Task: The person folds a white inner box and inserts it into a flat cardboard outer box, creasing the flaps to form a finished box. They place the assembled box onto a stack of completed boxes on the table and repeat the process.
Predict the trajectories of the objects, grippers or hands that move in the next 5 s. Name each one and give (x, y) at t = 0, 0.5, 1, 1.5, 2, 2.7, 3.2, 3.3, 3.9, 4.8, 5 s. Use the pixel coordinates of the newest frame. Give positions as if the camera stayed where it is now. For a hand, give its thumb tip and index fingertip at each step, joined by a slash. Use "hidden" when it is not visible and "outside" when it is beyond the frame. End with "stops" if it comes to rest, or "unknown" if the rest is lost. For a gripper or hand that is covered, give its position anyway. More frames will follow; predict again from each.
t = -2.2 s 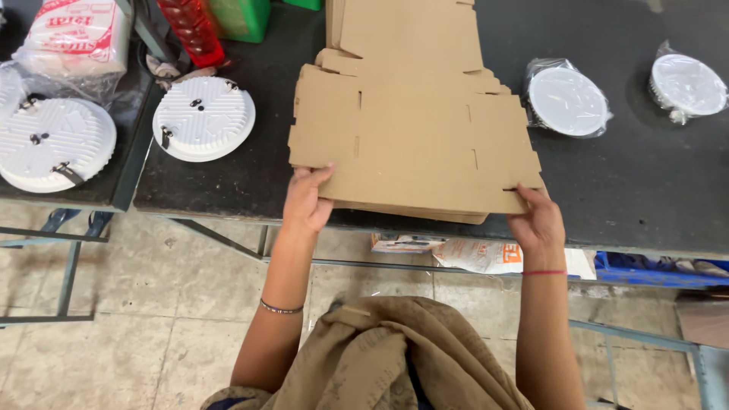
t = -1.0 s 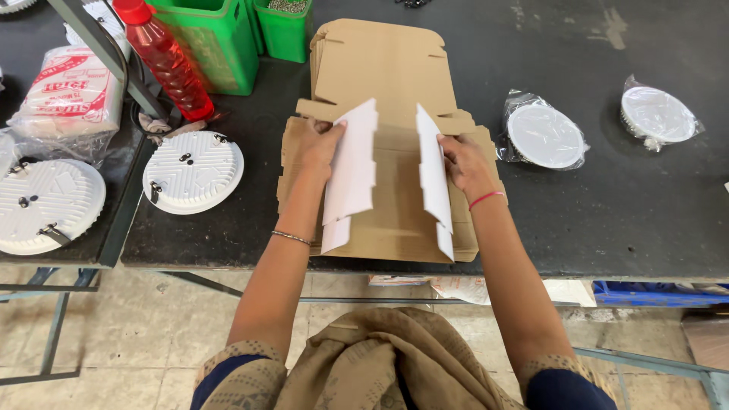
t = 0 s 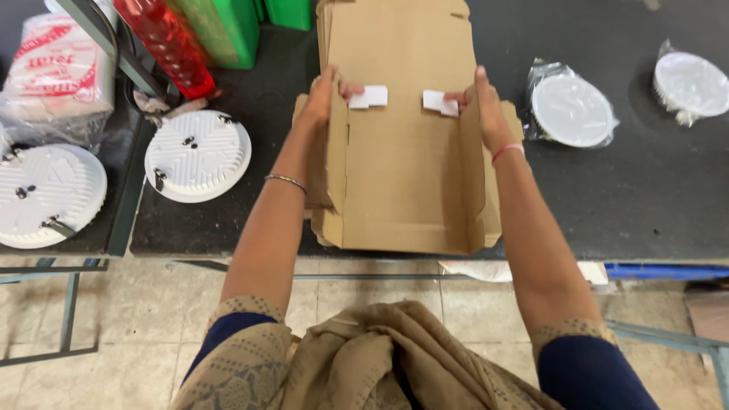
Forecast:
cardboard box, white outside and brown inside: (402, 142) (405, 155) (404, 158) (408, 139) (410, 127) (407, 140) (408, 145) (408, 146) (415, 136) stops
left hand: (338, 53)/(347, 79) (309, 254)/(308, 234) (363, 232)/(372, 205) (303, 183)/(299, 164) (342, 59)/(365, 66) (328, 68)/(348, 80) (323, 69)/(342, 78) (325, 72)/(347, 82) (330, 71)/(360, 84) (319, 71)/(348, 93) (319, 69)/(346, 90)
right hand: (486, 62)/(467, 99) (530, 241)/(510, 232) (418, 255)/(415, 231) (452, 217)/(432, 206) (454, 212)/(435, 203) (440, 197)/(440, 187) (490, 114)/(489, 105) (474, 120)/(467, 103) (436, 228)/(430, 222) (429, 219)/(426, 211) (427, 222)/(423, 212)

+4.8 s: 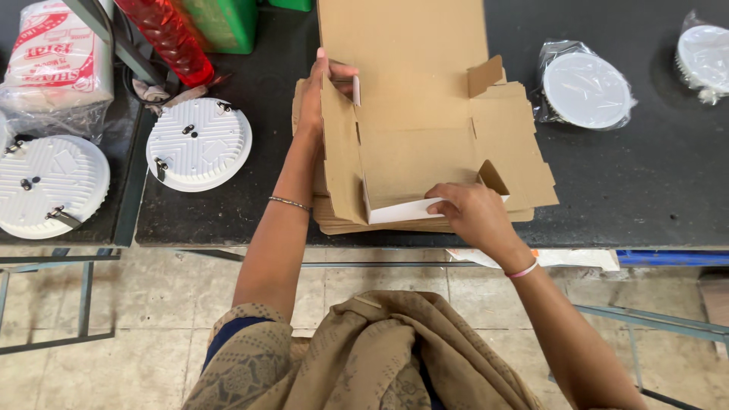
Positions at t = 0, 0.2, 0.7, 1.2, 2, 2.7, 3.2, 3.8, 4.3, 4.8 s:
cardboard box, white outside and brown inside: (416, 125) (416, 120) (413, 120) (413, 159) (423, 142) (431, 145) (412, 125) (417, 130) (428, 131) (429, 124)
left hand: (320, 54)/(351, 77) (319, 52)/(348, 74) (330, 61)/(348, 77) (330, 67)/(342, 89) (321, 77)/(356, 101) (322, 58)/(373, 74) (318, 81)/(334, 82) (356, 99)/(353, 93) (369, 103)/(352, 80) (362, 104)/(335, 98)
right hand: (434, 206)/(431, 198) (432, 209)/(429, 199) (435, 226)/(426, 210) (418, 147)/(402, 115) (476, 256)/(442, 240) (485, 257)/(454, 237) (443, 208)/(437, 202) (418, 215)/(389, 195) (420, 216)/(427, 206) (388, 188)/(398, 177)

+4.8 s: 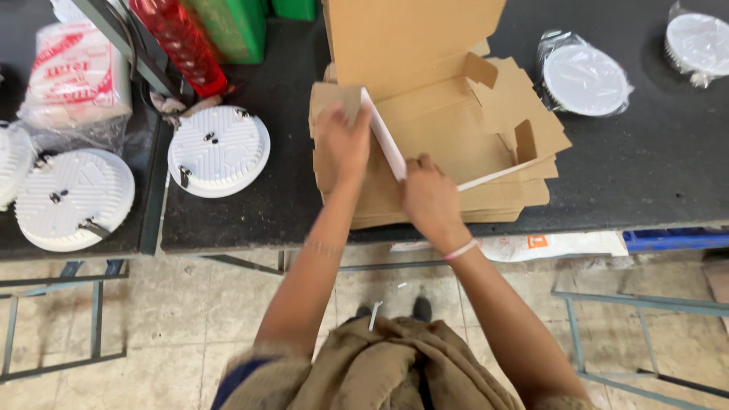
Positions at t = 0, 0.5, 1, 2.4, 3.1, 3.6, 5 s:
cardboard box, white outside and brown inside: (439, 120) (461, 111) (453, 133) (411, 101) (417, 92) (412, 90) (400, 110)
left hand: (372, 105)/(345, 101) (436, 170)/(431, 154) (424, 116)/(427, 98) (420, 222)/(428, 147) (415, 180)/(417, 148) (394, 147)/(393, 121) (464, 169)/(439, 127)
right hand: (403, 184)/(412, 172) (460, 184)/(459, 174) (531, 153)/(522, 135) (488, 202)/(467, 130) (505, 148)/(463, 125) (470, 110)/(453, 94) (527, 100)/(544, 76)

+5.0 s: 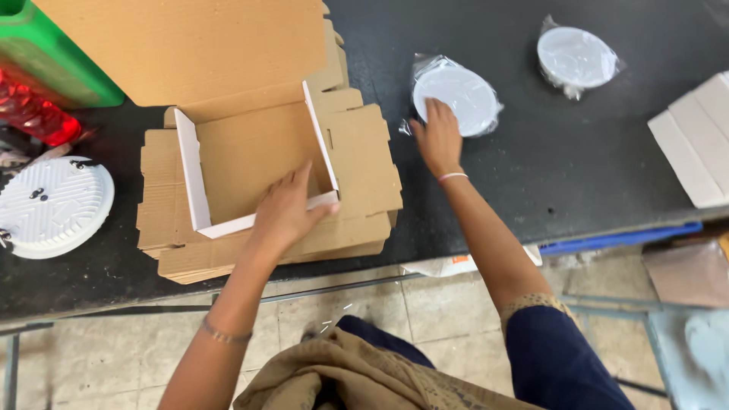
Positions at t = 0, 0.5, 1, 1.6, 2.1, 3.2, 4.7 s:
cardboard box, white outside and brown inside: (253, 148) (259, 146) (210, 113) (280, 103) (292, 120) (255, 92) (254, 85)
round white light in plastic wrap: (456, 98) (474, 79) (296, 131) (278, 159) (278, 159) hidden hidden
left hand: (332, 202)/(304, 160) (281, 217)/(282, 213) (244, 209)/(232, 198) (177, 38)/(144, 23) (200, 139)/(198, 100) (165, 62)/(130, 46) (132, 10)/(117, 16)
right hand: (409, 122)/(421, 98) (510, 52)/(505, 48) (352, 86)/(345, 87) (351, 9)/outside (360, 108)/(347, 81) (342, 54)/(347, 29) (344, 26)/outside

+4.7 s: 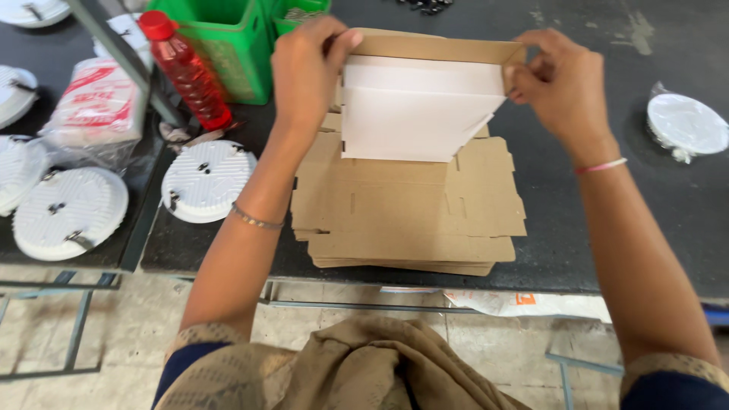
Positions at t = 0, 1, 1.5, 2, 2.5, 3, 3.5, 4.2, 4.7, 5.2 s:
cardboard box, white outside and brown inside: (412, 105) (417, 109) (507, 116) outside outside outside outside outside hidden hidden
left hand: (357, 33)/(341, 37) (378, 95)/(346, 67) (471, 115)/(441, 76) outside outside outside outside outside (613, 198)/(611, 163) (291, 219)/(266, 207)
right hand: (513, 68)/(515, 46) (483, 112)/(496, 122) (484, 195)/(505, 183) (626, 312)/(621, 302) (618, 394)/(618, 380) (670, 369)/(666, 357) outside outside unknown

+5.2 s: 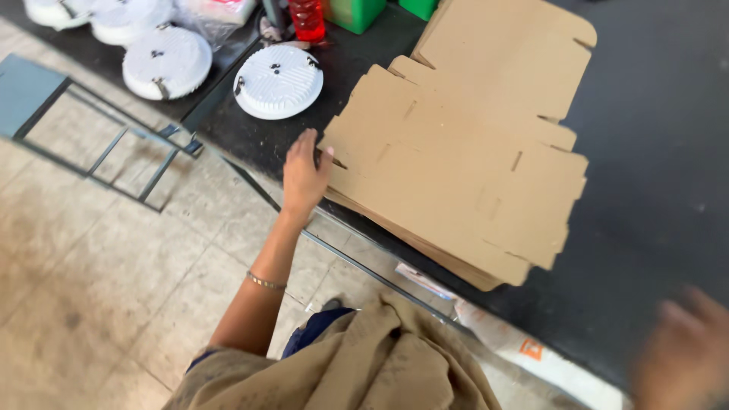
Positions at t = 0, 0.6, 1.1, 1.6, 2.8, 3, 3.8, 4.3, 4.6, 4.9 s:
die-cut cardboard box blank: (461, 137) (461, 137) (461, 137) (463, 151) (464, 145) (468, 154) (461, 148) (455, 152) (438, 150) (443, 149)
left hand: (330, 149)/(314, 128) (338, 172)/(336, 152) (335, 159)/(331, 141) (352, 149)/(357, 138) (417, 96)/(416, 105) (432, 95)/(419, 101) (456, 93)/(452, 98) (393, 47)/(410, 66) (297, 174)/(310, 166) (363, 242)/(375, 215)
right hand: (617, 282)/(624, 257) (418, 250)/(423, 240) (556, 254)/(587, 257) (557, 257)/(576, 236) (555, 167)/(543, 166) (538, 167)/(537, 168) (517, 133)/(520, 141) (628, 163)/(576, 159) (554, 315)/(533, 298) (406, 275)/(425, 256)

